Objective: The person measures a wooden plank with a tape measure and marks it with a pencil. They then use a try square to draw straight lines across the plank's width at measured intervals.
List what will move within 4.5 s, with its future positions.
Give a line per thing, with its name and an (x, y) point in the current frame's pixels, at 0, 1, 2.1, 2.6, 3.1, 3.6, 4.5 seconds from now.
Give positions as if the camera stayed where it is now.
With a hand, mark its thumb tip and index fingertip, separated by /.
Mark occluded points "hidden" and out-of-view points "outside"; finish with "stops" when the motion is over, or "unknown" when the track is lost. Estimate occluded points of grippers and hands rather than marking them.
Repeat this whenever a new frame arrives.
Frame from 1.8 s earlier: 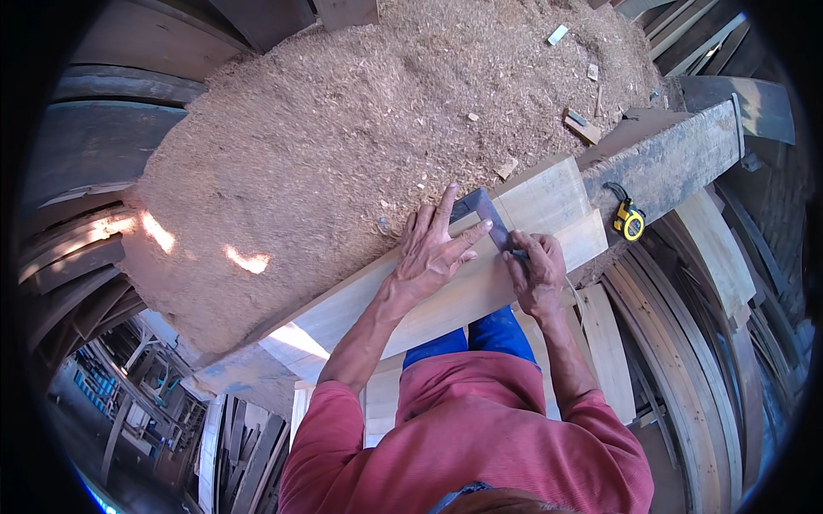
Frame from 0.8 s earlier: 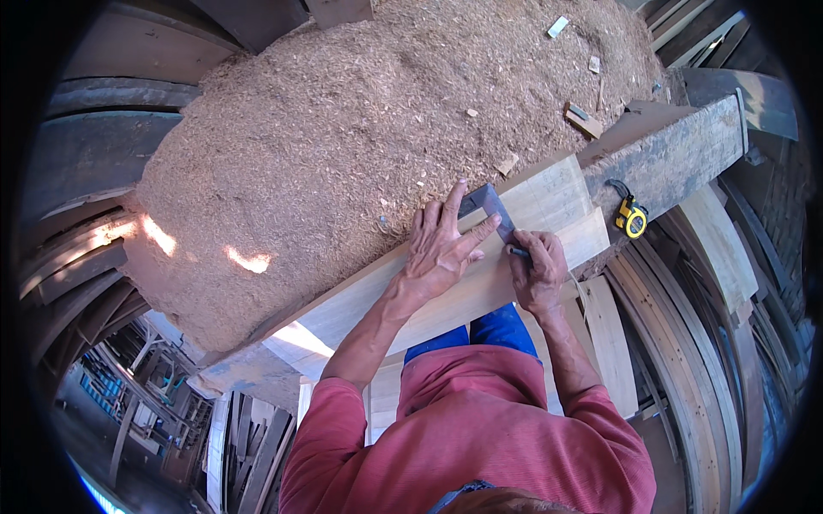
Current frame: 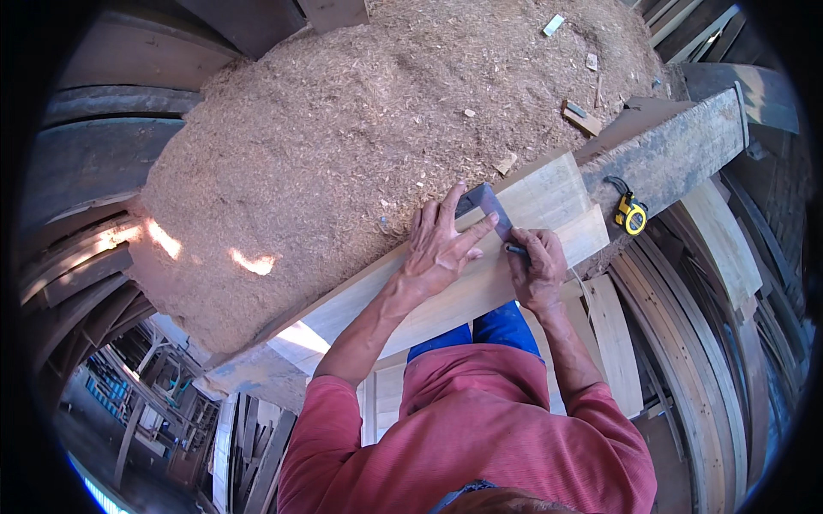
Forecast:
metal try square: (494, 209) (497, 215) (499, 218) (496, 217) (500, 220) (507, 232) (519, 270)
black pencil: (514, 248) (522, 245) (527, 225) (526, 225) (529, 231) (555, 286) (513, 307)
left hand: (473, 253)/(498, 220) (471, 253)/(498, 218) (467, 251)/(495, 217) (467, 251)/(494, 217) (467, 250)/(495, 215) (464, 249)/(489, 215) (468, 273)/(482, 240)
right hand: (516, 253)/(516, 231) (524, 248)/(525, 228) (523, 226)/(519, 209) (522, 226)/(517, 212) (523, 232)/(517, 216) (552, 285)/(548, 277) (506, 314)/(499, 306)

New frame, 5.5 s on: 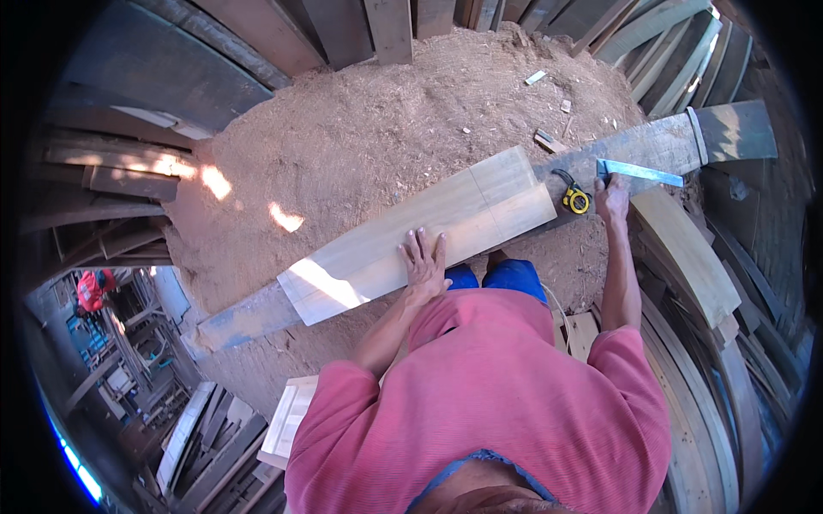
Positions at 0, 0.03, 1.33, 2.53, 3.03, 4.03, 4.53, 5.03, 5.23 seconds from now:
light wooden plank: (418, 236) (418, 236) (399, 246) (395, 244) (399, 245) stops
metal try square: (628, 170) (628, 165) (611, 149) stops
left hand: (451, 281)/(439, 233) (451, 283)/(439, 234) (329, 295)/(311, 298) (244, 292)/(249, 296) (243, 298)/(250, 300) stops
right hand: (595, 180)/(605, 177) (600, 174)/(610, 172) (552, 184)/(555, 178) (541, 179)/(553, 189) (541, 185)/(553, 196) (537, 184)/(548, 196) stops

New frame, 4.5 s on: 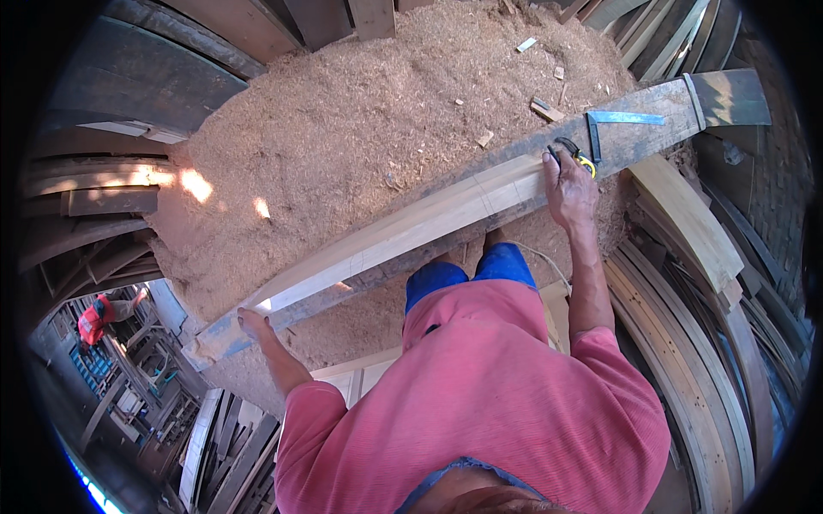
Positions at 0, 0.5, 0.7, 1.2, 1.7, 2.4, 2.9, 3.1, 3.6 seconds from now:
light wooden plank: (401, 229) (402, 229) (405, 231) (403, 231) (398, 233) (401, 230) (407, 239) (414, 251) (419, 253)
black pencil: (553, 155) (553, 157) (554, 160) (555, 159) (558, 160) (554, 158) (566, 179) (571, 206) (571, 209)
left hand: (237, 306)/(242, 308) (237, 308)/(242, 309) (237, 309)/(242, 311) (238, 309)/(243, 312) (239, 308)/(246, 308) (238, 309)/(243, 308) (246, 318)/(252, 315) (263, 329)/(268, 322) (302, 329)/(309, 324)
right hand: (546, 156)/(555, 164) (546, 158)/(554, 164) (547, 161)/(555, 166) (548, 160)/(555, 163) (551, 160)/(558, 162) (546, 161)/(553, 163) (556, 176)/(568, 165) (561, 205)/(576, 205) (560, 208)/(563, 214)

